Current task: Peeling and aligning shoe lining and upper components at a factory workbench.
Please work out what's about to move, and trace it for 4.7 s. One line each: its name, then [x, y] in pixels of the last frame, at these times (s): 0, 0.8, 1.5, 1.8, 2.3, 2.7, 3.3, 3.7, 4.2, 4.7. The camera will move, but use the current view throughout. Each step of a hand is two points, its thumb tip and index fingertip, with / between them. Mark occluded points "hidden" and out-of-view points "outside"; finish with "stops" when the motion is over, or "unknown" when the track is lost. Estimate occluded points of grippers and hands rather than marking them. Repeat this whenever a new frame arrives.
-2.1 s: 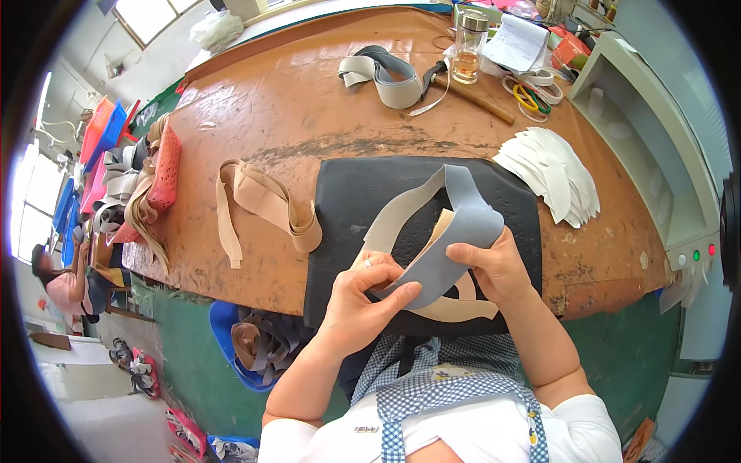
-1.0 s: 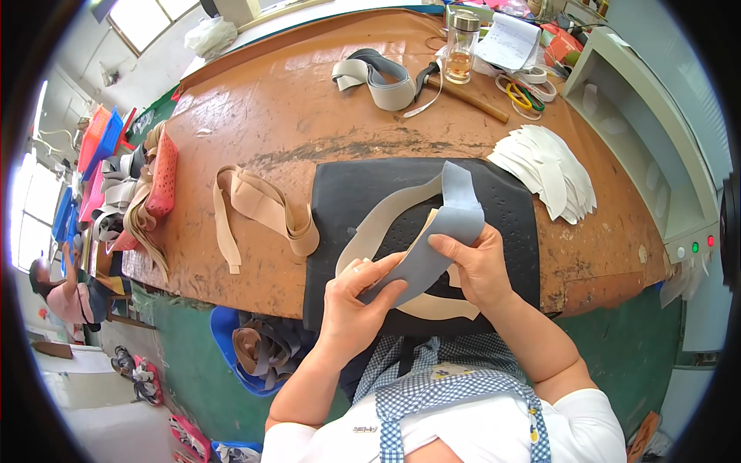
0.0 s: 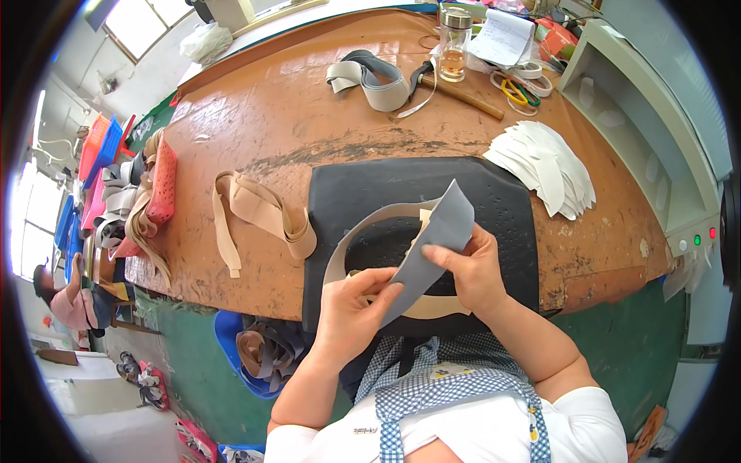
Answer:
light blue shoe upper with beige lining: [426, 248] [426, 257] [430, 267] [427, 271] [422, 280] [420, 280] [417, 281] [417, 277] [391, 187] [414, 215]
left hand: [400, 282]/[400, 273] [419, 271]/[415, 261] [417, 270]/[416, 270] [417, 268]/[418, 266] [419, 266]/[420, 263] [416, 266]/[415, 265] [410, 270]/[408, 265] [411, 279]/[410, 272] [341, 259]/[350, 235] [406, 261]/[407, 261]
right hand: [428, 253]/[428, 229] [428, 248]/[423, 229] [432, 244]/[426, 220] [429, 250]/[427, 222] [431, 253]/[437, 241] [430, 252]/[436, 245] [430, 241]/[439, 236] [425, 237]/[439, 217] [413, 46]/[408, 46] [443, 270]/[447, 246]

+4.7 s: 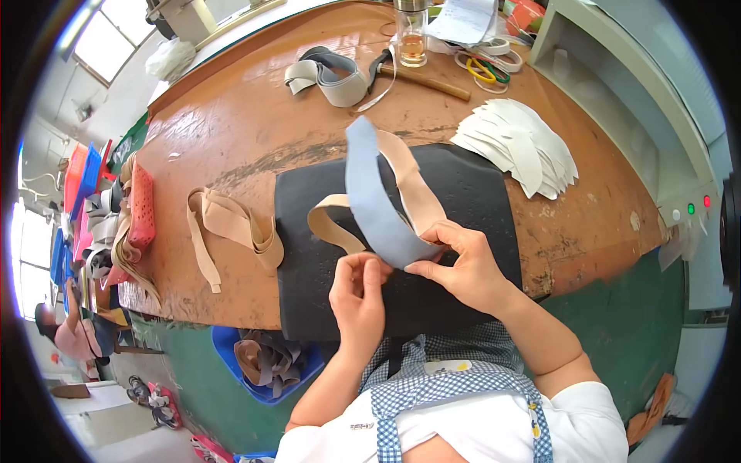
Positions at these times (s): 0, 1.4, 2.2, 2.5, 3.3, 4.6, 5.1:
light blue shoe upper with beige lining: [380, 214] [336, 251] [337, 258] [338, 257] [353, 252] [348, 251] [346, 251]
left hand: [376, 262]/[378, 262] [353, 274]/[359, 256] [353, 275]/[346, 254] [357, 273]/[347, 260] [370, 279]/[364, 262] [352, 267]/[353, 259] [359, 269]/[355, 258]
right hand: [415, 269]/[417, 244] [383, 303]/[390, 256] [384, 303]/[390, 293] [384, 301]/[394, 292] [393, 291]/[398, 285] [378, 286]/[382, 285] [374, 285]/[380, 282]

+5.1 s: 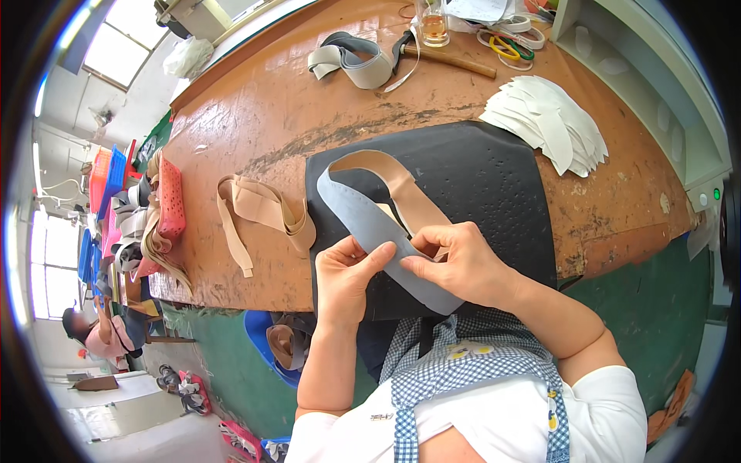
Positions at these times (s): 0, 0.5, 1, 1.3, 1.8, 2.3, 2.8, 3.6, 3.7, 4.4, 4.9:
light blue shoe upper with beige lining: [376, 229] [381, 224] [409, 239] [407, 243] [413, 230] [405, 225] [410, 234] [419, 236] [420, 235] [432, 229] [433, 225]
left hand: [390, 247]/[386, 236] [353, 190]/[344, 189] [440, 264]/[435, 241] [441, 251]/[438, 242] [424, 274]/[435, 259] [429, 269]/[434, 250] [429, 272]/[438, 248] [429, 284]/[441, 245] [423, 283]/[443, 246] [437, 281]/[448, 247] [439, 276]/[464, 239]
right hand: [406, 263]/[411, 260] [414, 190]/[413, 186] [486, 236]/[481, 228] [458, 275]/[452, 263] [452, 264]/[451, 219] [459, 238]/[458, 224] [458, 240]/[464, 237] [470, 245]/[477, 240] [471, 240]/[480, 230] [498, 236]/[507, 221] [495, 235]/[503, 221]

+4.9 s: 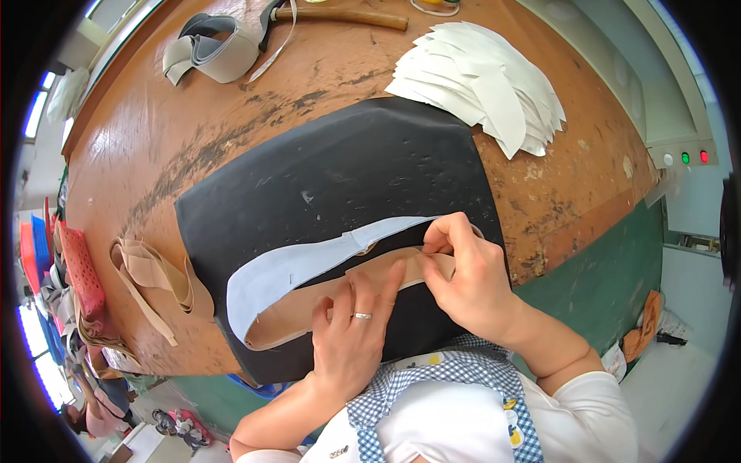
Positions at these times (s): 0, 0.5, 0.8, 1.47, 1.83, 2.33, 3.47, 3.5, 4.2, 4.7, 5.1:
light blue shoe upper with beige lining: [342, 257] [371, 263] [369, 257] [369, 260] [379, 247] [337, 219] [380, 272] [379, 273] [376, 276] [370, 282] [376, 275]
left hand: [366, 312]/[386, 266] [383, 309]/[406, 260] [392, 306]/[414, 253] [402, 302]/[438, 253] [416, 289]/[462, 236] [425, 291]/[438, 252] [327, 352]/[329, 336] [326, 355]/[327, 342] [333, 359]/[334, 348] [333, 362]/[335, 350] [329, 368]/[329, 361]
right hand: [427, 255]/[435, 240] [468, 253]/[479, 234] [470, 243]/[486, 228] [474, 235]/[491, 228] [481, 231]/[500, 220] [393, 218]/[370, 179] [373, 339]/[357, 329] [369, 339]/[355, 328] [370, 352]/[357, 341] [376, 354]/[360, 343] [356, 356]/[351, 341]

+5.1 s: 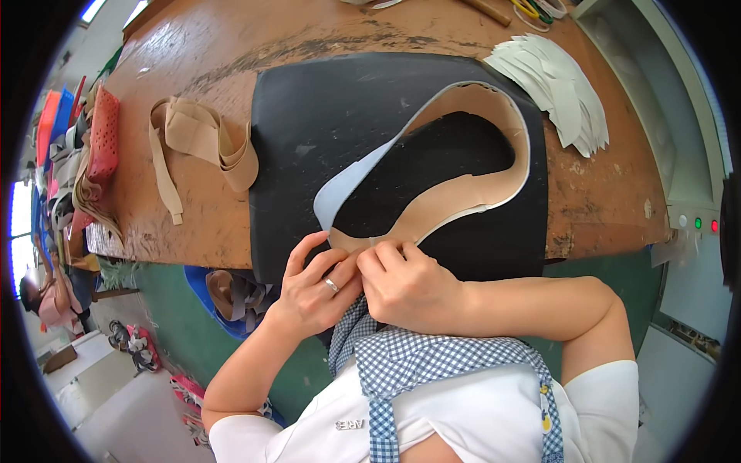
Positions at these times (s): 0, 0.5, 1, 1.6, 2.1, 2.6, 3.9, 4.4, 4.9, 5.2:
light blue shoe upper with beige lining: [434, 199] [437, 173] [445, 170] [458, 161] [450, 168] [448, 166] [417, 172] [415, 180] [414, 174] [413, 193]
left hand: [350, 286]/[355, 276] [338, 274]/[352, 257] [416, 216]/[415, 184] [399, 159]/[413, 184] [417, 192]/[411, 190] [410, 195]/[397, 203] [382, 230]/[375, 225] [381, 223]/[379, 216] [371, 250]/[364, 253] [365, 245]/[362, 251]
right hand: [385, 279]/[385, 261] [540, 166]/[536, 168] [527, 185]/[531, 178] [463, 213]/[458, 189] [441, 237]/[451, 184] [427, 247]/[444, 184] [406, 261]/[421, 198] [407, 268]/[411, 207] [401, 272]/[407, 206] [404, 282]/[406, 216]

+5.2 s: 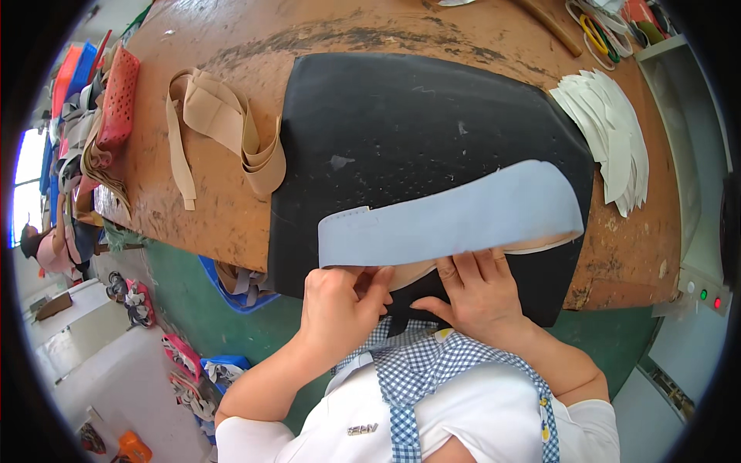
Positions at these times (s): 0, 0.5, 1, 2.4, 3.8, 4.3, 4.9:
left hand: [391, 271]/[385, 274] [381, 281]/[375, 288] [377, 281]/[368, 290] [363, 294]/[377, 277] [363, 290]/[376, 275] [362, 291]/[378, 277] [358, 291]/[372, 277]
right hand: [420, 308]/[437, 245] [420, 313]/[427, 248] [415, 319]/[412, 256] [418, 304]/[402, 276] [405, 285]/[398, 265] stops

